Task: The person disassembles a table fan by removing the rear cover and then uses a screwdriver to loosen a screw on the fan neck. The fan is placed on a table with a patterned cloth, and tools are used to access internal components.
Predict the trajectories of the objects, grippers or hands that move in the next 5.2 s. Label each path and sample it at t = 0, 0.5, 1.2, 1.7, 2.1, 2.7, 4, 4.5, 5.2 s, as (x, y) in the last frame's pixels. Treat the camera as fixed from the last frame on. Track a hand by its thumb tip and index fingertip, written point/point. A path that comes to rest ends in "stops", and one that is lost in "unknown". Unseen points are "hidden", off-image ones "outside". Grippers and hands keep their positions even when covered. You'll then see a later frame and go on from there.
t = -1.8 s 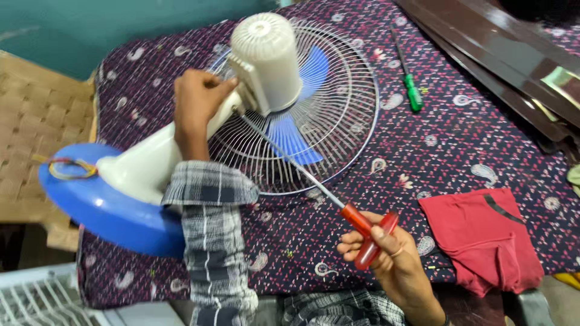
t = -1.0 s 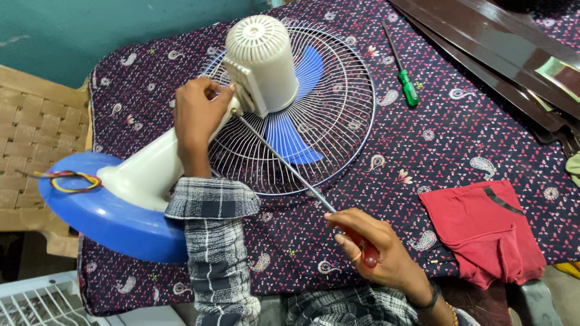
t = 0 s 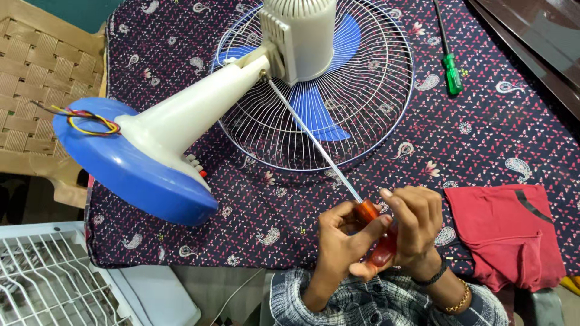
red T-handle screwdriver: (339, 174) (341, 172) (353, 169) (344, 171) (339, 176) (330, 181) (344, 173) (348, 168) (345, 175)
left hand: (383, 219)/(378, 210) (386, 213)/(385, 205) (386, 215)/(393, 195) (382, 210)/(385, 210) (363, 222)/(382, 210) (350, 224)/(366, 206) (360, 208)/(363, 205) (376, 200)/(382, 201) (372, 217)/(387, 202)
right hand: (352, 259)/(387, 190) (425, 228)/(399, 248) (406, 227)/(414, 210) (409, 239)/(409, 225) (422, 236)/(374, 264) (399, 226)/(369, 225) (385, 239)/(394, 215) (402, 234)/(397, 205) (436, 246)/(402, 248)

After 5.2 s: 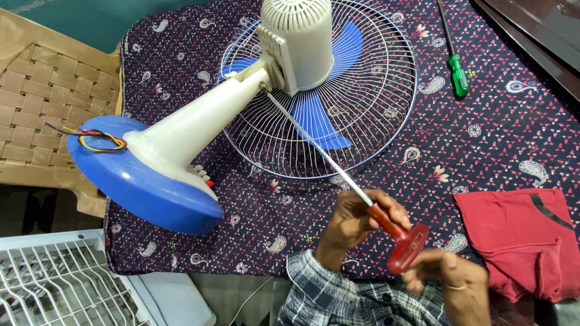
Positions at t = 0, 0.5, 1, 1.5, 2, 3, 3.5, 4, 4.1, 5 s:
red T-handle screwdriver: (350, 181) (351, 182) (345, 187) (347, 183) (348, 180) (359, 184) (348, 181) (342, 184) (340, 187) (349, 182)
left hand: (376, 223)/(392, 207) (376, 219)/(392, 202) (367, 224)/(380, 206) (373, 219)/(373, 210) (373, 209)/(386, 202) (386, 210)/(384, 196) (371, 205)/(372, 188) (363, 211)/(367, 194) (358, 210)/(368, 195) (368, 215)/(378, 201)
right hand: (445, 252)/(411, 255) (416, 233)/(393, 247) (388, 251)/(386, 241) (391, 249)/(396, 223) (417, 252)/(440, 235) (437, 240)/(404, 228) (438, 234)/(400, 260) (399, 224)/(366, 244) (381, 236)/(367, 235) (393, 240)/(397, 214)

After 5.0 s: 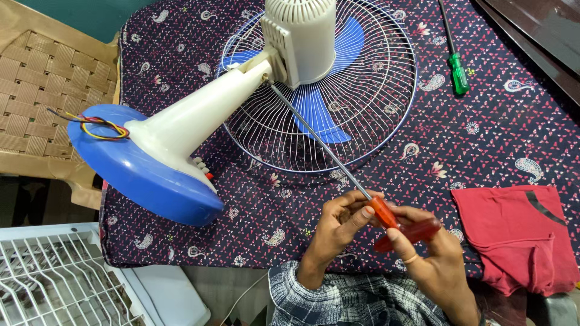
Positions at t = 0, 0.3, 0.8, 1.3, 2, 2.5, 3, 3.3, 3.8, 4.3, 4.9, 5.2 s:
red T-handle screwdriver: (350, 177) (350, 171) (347, 163) (342, 174) (344, 176) (356, 168) (353, 171) (352, 173) (354, 173) (348, 175) stops
left hand: (369, 209)/(378, 196) (375, 206)/(380, 196) (376, 193)/(379, 188) (372, 202)/(378, 198) (375, 204)/(384, 193) (387, 206)/(388, 191) (384, 204)/(385, 185) (382, 206)/(385, 188) (376, 210)/(384, 189) (385, 205)/(389, 201) (375, 215)/(387, 195) (363, 215)/(380, 190)
right hand: (393, 234)/(397, 208) (396, 232)/(391, 201) (387, 239)/(400, 195) (415, 220)/(374, 238) (385, 235)/(372, 221) (405, 229)/(404, 200) (422, 233)/(444, 197) (410, 235)/(394, 215) (394, 230)/(406, 212) (417, 228)/(408, 211) (411, 225)/(378, 218) (383, 234)/(390, 212)

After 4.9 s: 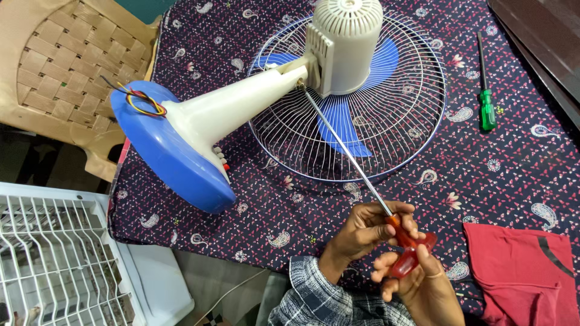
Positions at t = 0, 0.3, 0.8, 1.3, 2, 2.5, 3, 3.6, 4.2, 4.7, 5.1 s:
left hand: (394, 230)/(408, 212) (382, 228)/(403, 206) (402, 226)/(405, 206) (406, 223)/(409, 212) (397, 223)/(408, 205) (409, 225)/(409, 217) (391, 232)/(403, 221) (379, 236)/(400, 209) (394, 225)/(400, 207) (380, 232)/(390, 222) (363, 200)/(381, 176)
right hand: (427, 247)/(393, 234) (397, 250)/(407, 230) (402, 248)/(410, 226) (411, 254)/(416, 222) (415, 250)/(401, 240) (413, 260)/(425, 221) (458, 253)/(396, 242) (403, 258)/(396, 247) (419, 264)/(444, 239) (422, 254)/(378, 263) (418, 252)/(394, 257)

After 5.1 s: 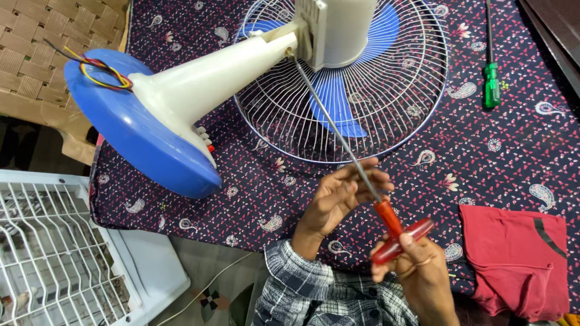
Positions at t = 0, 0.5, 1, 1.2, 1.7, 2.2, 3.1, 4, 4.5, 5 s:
red T-handle screwdriver: (363, 174) (369, 173) (366, 166) (361, 167) (361, 171) (466, 179) (457, 173) (465, 179) (461, 189) (354, 180)
white and blue table fan: (281, 47) (281, 47) (281, 47) (281, 47) (281, 47) (279, 60) outside (284, 57) (292, 80) (278, 54)
left hand: (355, 185)/(375, 160) (354, 154)/(363, 145) (354, 145)/(363, 144) (351, 141)/(359, 139) (346, 148)/(360, 138) (318, 67)/(289, 18) (291, 3)/outside (289, 84)/(283, 53) (297, 98)/(287, 67) (285, 77)/(279, 45)
right hand: (410, 236)/(386, 241) (419, 233)/(392, 236) (383, 187)/(372, 193) (372, 172)/(349, 178) (378, 197)/(362, 199) (451, 205)/(459, 197) (442, 195)/(460, 178) (453, 197)/(466, 182) (457, 225)/(465, 204) (367, 206)/(362, 188)

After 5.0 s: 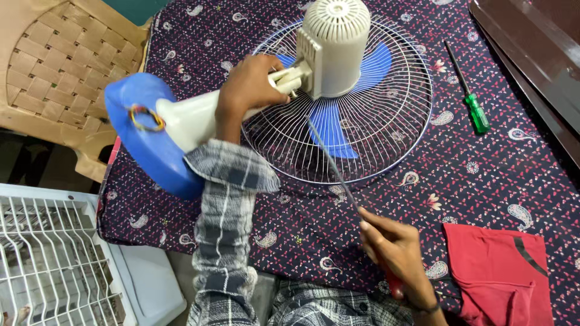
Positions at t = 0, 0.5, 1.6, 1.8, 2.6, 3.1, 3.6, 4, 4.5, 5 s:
red T-handle screwdriver: (353, 201) (340, 185) (332, 175) (335, 180) (344, 196) (338, 197) (344, 194) (337, 194) (340, 196) (349, 200)
left hand: (287, 104)/(282, 76) (278, 93)/(277, 63) (276, 91)/(275, 60) (278, 88)/(267, 42) (327, 151)/(333, 153) (324, 153)/(331, 156) (357, 201)/(357, 187) (347, 203)/(356, 201) (350, 202)/(359, 198) (344, 184)/(346, 175)
right hand: (366, 227)/(360, 210) (349, 205)/(344, 188) (339, 201)/(337, 180) (340, 203)/(337, 185) (425, 252)/(395, 270) (370, 252)/(354, 256) (366, 271)/(356, 255) (360, 276)/(366, 259) (369, 253)/(359, 236) (366, 285)/(412, 241)

